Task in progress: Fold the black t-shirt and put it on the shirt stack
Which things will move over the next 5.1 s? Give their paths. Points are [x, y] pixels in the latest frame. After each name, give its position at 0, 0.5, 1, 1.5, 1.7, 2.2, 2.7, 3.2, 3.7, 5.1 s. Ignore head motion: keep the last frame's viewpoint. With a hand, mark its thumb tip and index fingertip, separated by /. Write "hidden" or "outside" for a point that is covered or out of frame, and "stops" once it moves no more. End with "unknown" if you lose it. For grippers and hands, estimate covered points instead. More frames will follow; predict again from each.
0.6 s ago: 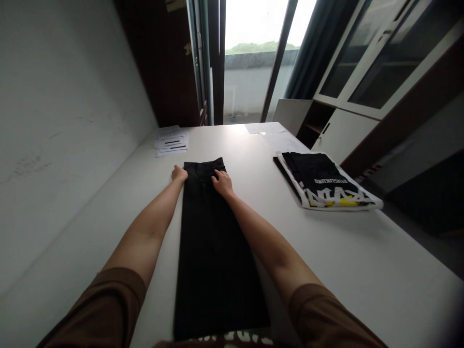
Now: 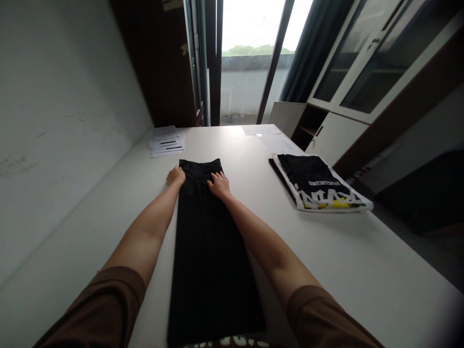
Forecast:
left hand: [181, 169]/[180, 171] [201, 178]/[198, 172] [201, 182]/[198, 174] [191, 182]/[184, 175] [190, 182]/[185, 176] [202, 176]/[198, 167] [201, 176]/[196, 168] [205, 178]/[200, 171] [205, 187]/[204, 179] [202, 202]/[202, 202]
right hand: [207, 181]/[211, 174] [212, 177]/[212, 171] [204, 180]/[203, 173] [207, 181]/[212, 172] [208, 181]/[214, 173] [214, 179]/[214, 173] [217, 173]/[214, 171] [213, 175]/[214, 170] [211, 176]/[215, 168] [208, 200]/[203, 192]

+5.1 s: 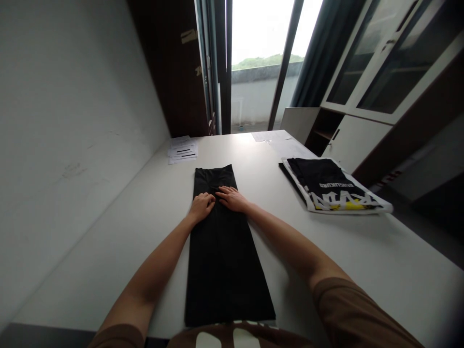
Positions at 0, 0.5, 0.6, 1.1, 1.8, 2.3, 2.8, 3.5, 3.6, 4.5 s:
left hand: [214, 202]/[214, 202] [213, 195]/[211, 196] [212, 194]/[212, 196] [214, 195]/[214, 194] [222, 203]/[218, 191] [224, 206]/[222, 194] [229, 216]/[227, 201] [250, 327]/[264, 287] [247, 340]/[261, 295] [192, 275]/[205, 252]
right hand: [220, 200]/[215, 193] [219, 201]/[215, 192] [219, 201]/[215, 192] [216, 201]/[214, 191] [221, 197]/[219, 188] [223, 195]/[220, 188] [226, 190]/[226, 181] [228, 191]/[226, 184] [230, 193]/[227, 188] [263, 277]/[238, 258]

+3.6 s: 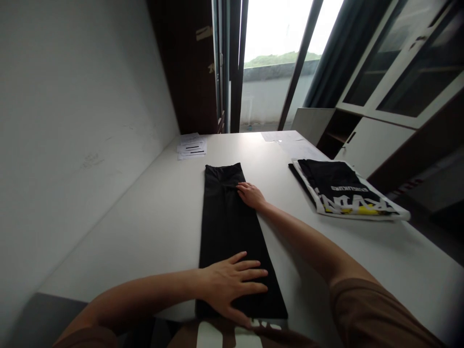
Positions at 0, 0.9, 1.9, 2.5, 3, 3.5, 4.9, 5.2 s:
black t-shirt: [232, 236] [230, 235] [225, 224] [221, 227] [237, 232] [236, 232] [230, 214] [233, 216]
left hand: [251, 331]/[267, 291] [199, 267]/[213, 245] [200, 232]/[206, 236] [233, 214]/[238, 204] [222, 207]/[226, 206] [222, 201]/[221, 198] [210, 185]/[211, 178] [225, 197]/[224, 189]
right hand: [238, 191]/[235, 186] [269, 274]/[245, 254] [232, 265]/[223, 258] [225, 254]/[224, 248] [231, 197]/[232, 198] unknown

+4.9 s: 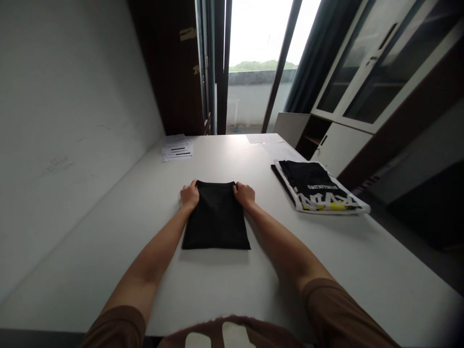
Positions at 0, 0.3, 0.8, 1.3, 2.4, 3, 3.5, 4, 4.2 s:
black t-shirt: [217, 216] [220, 217] [222, 217] [221, 213] [218, 209] [211, 207] [216, 210] [233, 200] [266, 186]
left hand: [197, 187]/[197, 180] [212, 199]/[211, 191] [216, 215]/[214, 202] [233, 241]/[238, 225] [215, 211]/[212, 200] [206, 209]/[203, 200] [212, 215]/[210, 203] [206, 209]/[209, 203] [209, 212]/[211, 205]
right hand: [235, 186]/[237, 188] [231, 186]/[230, 181] [222, 197]/[221, 188] [230, 193]/[230, 185] [225, 197]/[226, 188] [219, 197]/[219, 193] [226, 193]/[225, 183] [242, 179]/[238, 169] [271, 164]/[268, 153]

